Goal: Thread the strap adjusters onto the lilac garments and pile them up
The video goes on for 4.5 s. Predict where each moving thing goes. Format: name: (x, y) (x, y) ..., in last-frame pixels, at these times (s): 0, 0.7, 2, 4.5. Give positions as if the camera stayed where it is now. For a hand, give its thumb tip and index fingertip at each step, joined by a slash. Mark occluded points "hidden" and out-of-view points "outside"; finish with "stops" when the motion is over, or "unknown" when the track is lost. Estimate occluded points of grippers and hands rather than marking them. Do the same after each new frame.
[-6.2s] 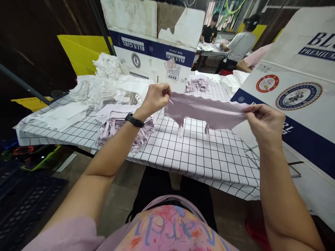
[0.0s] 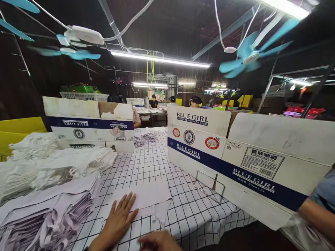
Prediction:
lilac strappy garment: (141, 199) (140, 198) (144, 199) (49, 194)
left hand: (137, 210)/(136, 195) (147, 209)/(147, 192) (120, 197)/(122, 193) (13, 198)/(12, 190)
right hand: (145, 249)/(140, 238) (157, 197)/(159, 186) (162, 182)/(165, 183) (111, 194)/(112, 184)

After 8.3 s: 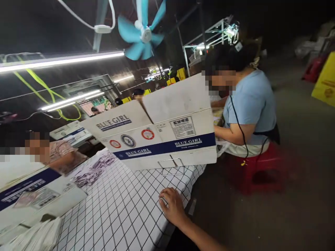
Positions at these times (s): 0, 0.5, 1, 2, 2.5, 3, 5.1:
Blue Girl cardboard divider: (157, 129) (157, 129) (157, 129) (157, 129) (164, 139) (158, 137) (100, 166)
right hand: (161, 200)/(159, 198) (175, 184)/(173, 183) (182, 180)/(179, 181) (210, 116)/(209, 115) (202, 138)/(202, 138) (215, 137)/(207, 138) unknown

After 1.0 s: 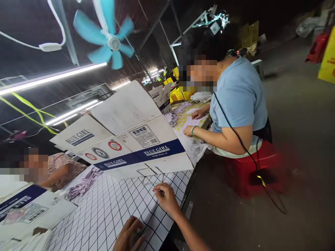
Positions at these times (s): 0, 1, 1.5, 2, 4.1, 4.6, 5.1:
crumpled bundle of lilac garments: hidden hidden hidden hidden hidden (61, 230) (72, 212)
Blue Girl cardboard divider: (126, 136) (126, 136) (126, 153) (115, 153) (44, 190) stops
left hand: (144, 232)/(143, 231) (136, 239)/(138, 237) (153, 185)/(144, 174) (148, 186)/(143, 177) outside/(14, 242) (87, 225)/(78, 214) (101, 218)/(101, 207)
right hand: (157, 190)/(153, 193) (174, 122)/(178, 120) (165, 147)/(172, 145) (177, 146)/(177, 144) unknown

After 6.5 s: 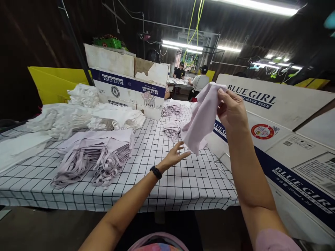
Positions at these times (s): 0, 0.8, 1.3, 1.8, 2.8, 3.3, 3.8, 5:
lilac strappy garment: (202, 119) (174, 166) (175, 168) (170, 162) (172, 166) (176, 168) (184, 169) (181, 159)
left hand: (189, 153)/(187, 142) (159, 164)/(160, 160) (169, 159)/(172, 156) (185, 148)/(181, 149) (170, 133)/(163, 137) (147, 136)/(144, 136) (146, 148)/(144, 147) (148, 142)/(147, 145)
right hand: (219, 91)/(213, 91) (193, 158)/(192, 157) (185, 155)/(185, 155) (184, 149)/(184, 152) (196, 170)/(196, 170) (213, 168)/(216, 171) (222, 161)/(223, 162) (205, 153)/(208, 156)

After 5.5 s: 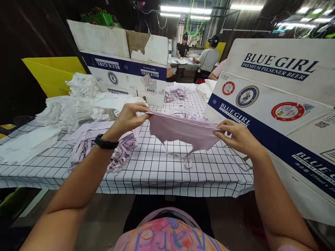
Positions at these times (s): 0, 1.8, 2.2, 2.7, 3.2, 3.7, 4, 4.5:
lilac strappy garment: (182, 131) (179, 165) (173, 148) (173, 148) stops
left hand: (153, 116)/(155, 117) (149, 146)/(144, 145) (151, 137)/(153, 133) (192, 152)/(196, 145) (197, 157)/(200, 146) unknown
right hand: (213, 133)/(213, 135) (212, 147)/(211, 143) (194, 137)/(191, 133) (206, 146)/(203, 142) (198, 184)/(199, 186) (201, 204)/(198, 208) (212, 228)/(209, 216) (213, 203)/(208, 195)

